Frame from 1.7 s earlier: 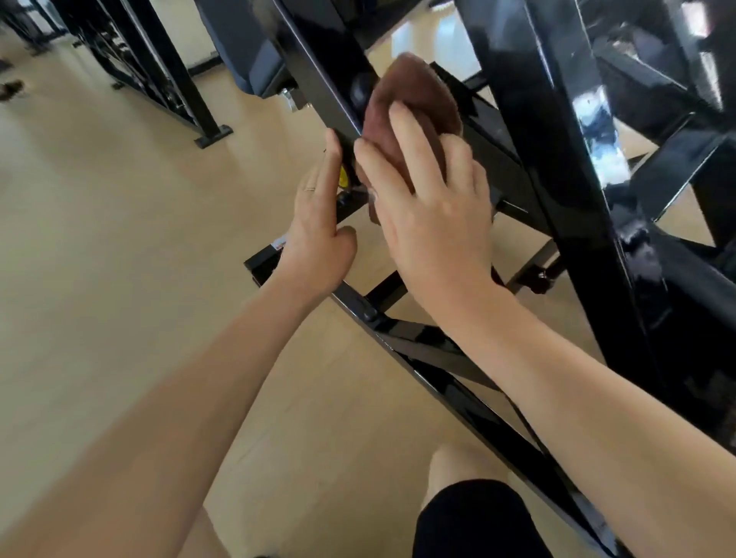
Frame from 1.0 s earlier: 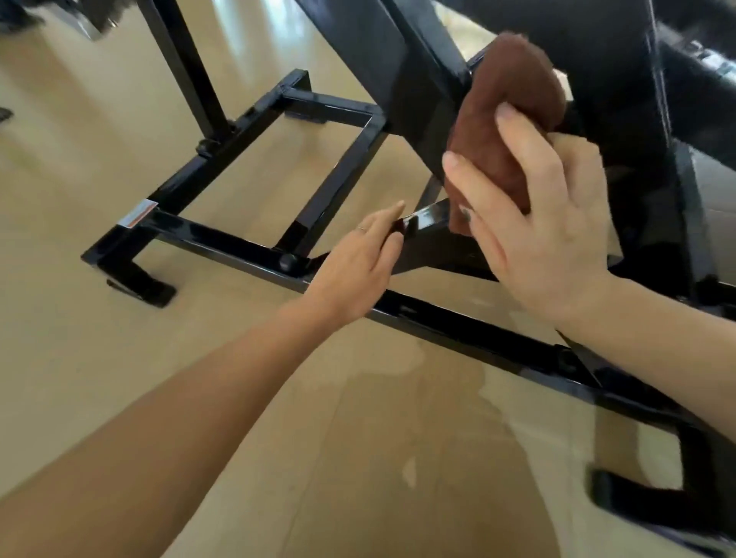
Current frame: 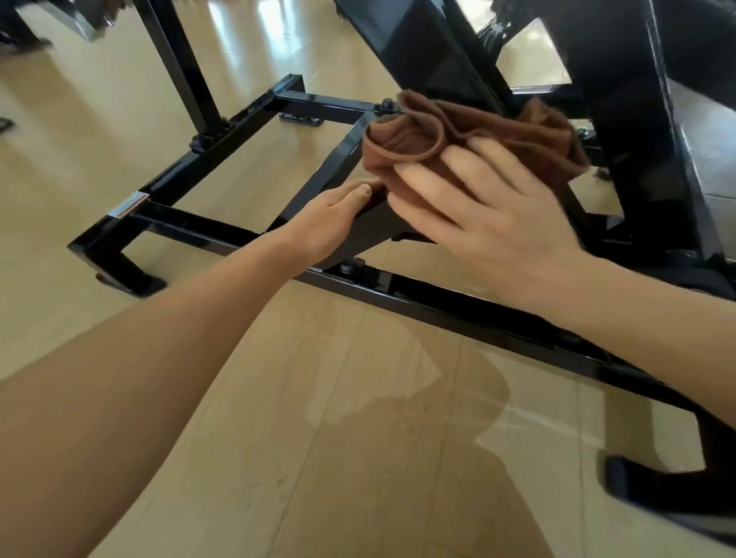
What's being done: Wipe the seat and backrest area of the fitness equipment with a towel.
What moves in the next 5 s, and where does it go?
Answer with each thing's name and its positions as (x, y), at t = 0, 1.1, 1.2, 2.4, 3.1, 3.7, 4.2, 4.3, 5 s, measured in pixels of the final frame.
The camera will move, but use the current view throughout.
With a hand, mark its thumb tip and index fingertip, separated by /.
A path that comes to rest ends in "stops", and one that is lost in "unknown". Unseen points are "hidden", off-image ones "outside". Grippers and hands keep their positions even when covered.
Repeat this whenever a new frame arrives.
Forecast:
brown towel: (474, 147) (367, 196) (371, 199) (343, 232) (380, 275) (443, 293) (479, 303) (482, 306) (482, 239)
left hand: (367, 187)/(383, 183) (274, 289)/(289, 241) (274, 288)/(291, 241) (269, 281)/(293, 257) (334, 295)/(333, 217) (357, 291)/(333, 220) stops
right hand: (457, 189)/(409, 164) (315, 238)/(325, 207) (314, 236)/(330, 208) (343, 264)/(307, 254) (376, 306)/(362, 273) (416, 320)/(422, 282) (456, 329)/(465, 290) (456, 325)/(470, 288) (467, 258)/(476, 199)

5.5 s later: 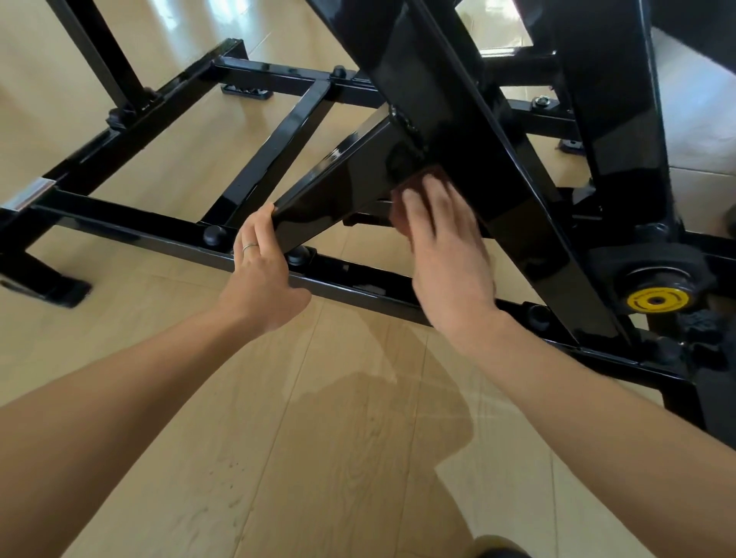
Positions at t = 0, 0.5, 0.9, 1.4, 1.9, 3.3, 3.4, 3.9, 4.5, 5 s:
brown towel: (423, 207) (351, 267) (380, 273) (345, 273) (361, 307) (181, 219) (177, 216) (194, 221) (205, 199) (257, 144)
left hand: (302, 290)/(274, 204) (290, 296)/(275, 203) (287, 298)/(278, 205) (268, 305)/(276, 203) (203, 262)/(237, 209) (123, 275)/(156, 217) (121, 269)/(158, 221) (148, 257)/(159, 212) (170, 244)/(178, 217) (159, 240)/(173, 222)
right hand: (421, 257)/(418, 181) (334, 310)/(327, 259) (371, 320)/(360, 264) (329, 306)/(314, 260) (349, 314)/(352, 276) (155, 218)/(164, 217) (148, 220)/(164, 216) (199, 251)/(181, 213) (198, 215)/(209, 185) (250, 155)/(261, 127)

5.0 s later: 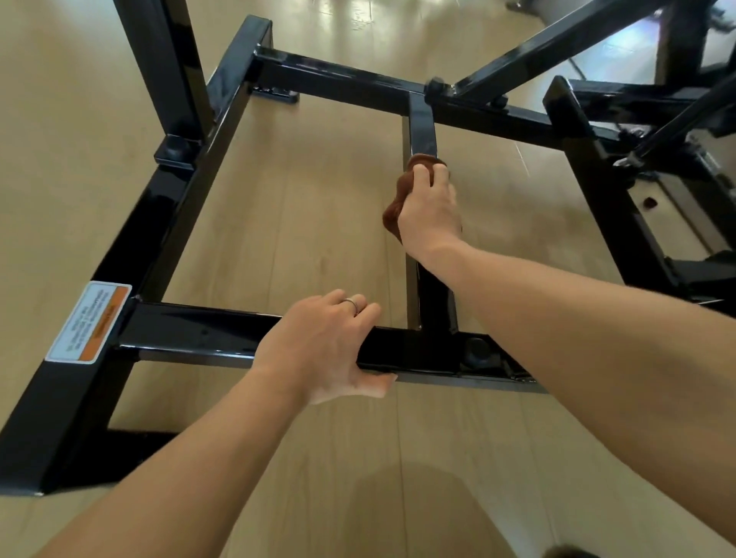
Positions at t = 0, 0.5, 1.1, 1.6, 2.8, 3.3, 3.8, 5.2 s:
brown towel: (412, 193) (422, 237) (426, 232) (382, 316) (215, 329) (210, 327) (9, 408) (83, 305)
left hand: (397, 374)/(365, 329) (397, 375)/(363, 335) (397, 374)/(365, 328) (276, 367)/(256, 280) (166, 399)/(105, 294) (115, 448)/(54, 428) (72, 454)/(47, 424) (128, 365)/(73, 377)
right hand: (403, 208)/(415, 170) (403, 275)/(413, 231) (400, 271)/(424, 212) (346, 349)/(364, 291) (193, 340)/(203, 295) (193, 365)/(188, 303) outside (61, 297)/(78, 287)

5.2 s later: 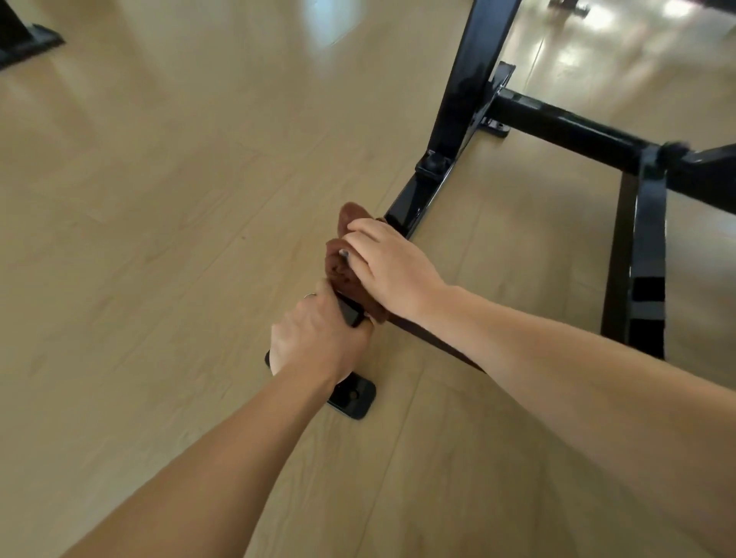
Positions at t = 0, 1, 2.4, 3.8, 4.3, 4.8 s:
brown towel: (354, 259) (611, 448) hidden hidden hidden hidden
left hand: (371, 312)/(335, 306) (473, 361)/(438, 301) unknown
right hand: (351, 249)/(351, 245) (604, 410)/(589, 409) unknown

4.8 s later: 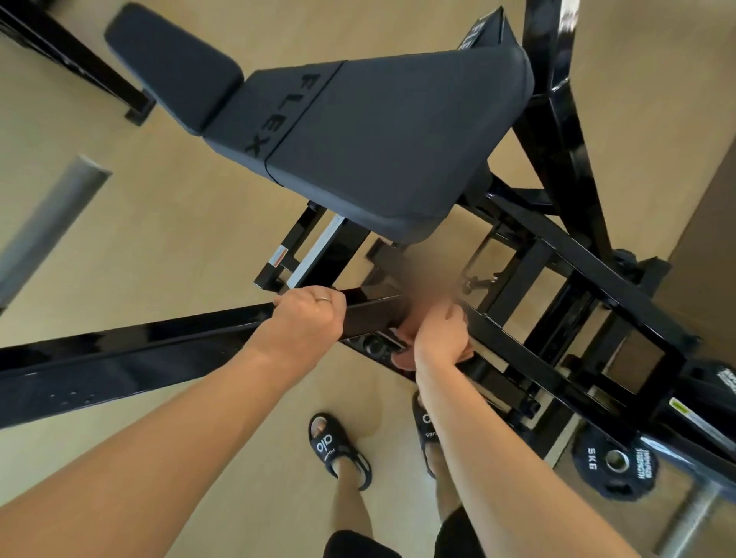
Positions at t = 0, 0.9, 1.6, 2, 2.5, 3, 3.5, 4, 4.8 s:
brown towel: (423, 308) (374, 297) (139, 351) (233, 330) (98, 353) outside (29, 366) outside (69, 377)
left hand: (293, 326)/(294, 299) (307, 336)/(300, 288) outside outside outside outside outside outside outside
right hand: (442, 298)/(434, 300) (352, 286)/(358, 273) (93, 345)/(127, 312) (208, 317)/(223, 299) (75, 357)/(108, 321) outside outside/(26, 348) outside (69, 374)/(75, 341)

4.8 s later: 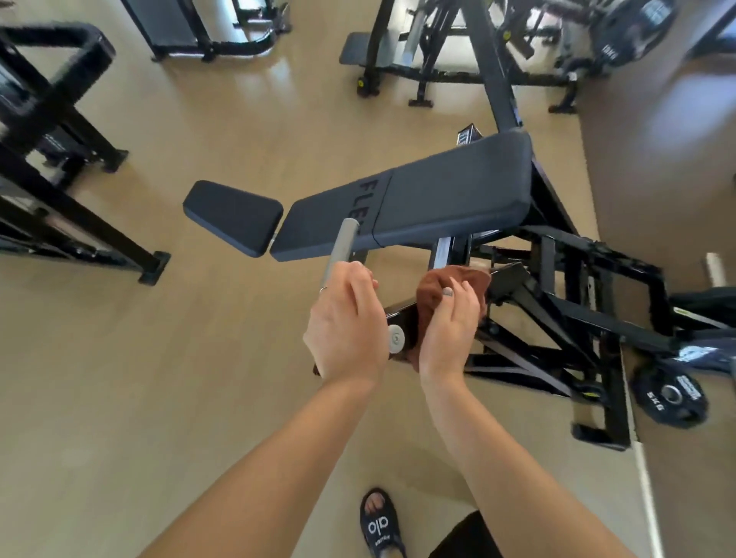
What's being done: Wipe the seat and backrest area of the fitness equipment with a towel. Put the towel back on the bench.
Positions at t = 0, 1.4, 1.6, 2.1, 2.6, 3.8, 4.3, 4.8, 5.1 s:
brown towel: (446, 299) (430, 294) (412, 299) (411, 290) (474, 275) (538, 448) (667, 476) outside outside
left hand: (346, 276)/(370, 286) (345, 275)/(370, 288) (342, 270)/(366, 278) (346, 271)/(365, 283) (359, 267)/(371, 290) (588, 400)/(576, 374) (675, 397)/(666, 403) outside outside
right hand: (452, 292)/(448, 274) (417, 288)/(403, 277) (410, 290)/(382, 292) (399, 287)/(376, 306) (471, 258)/(453, 270) (585, 372)/(522, 387) (724, 414)/(664, 395) outside outside

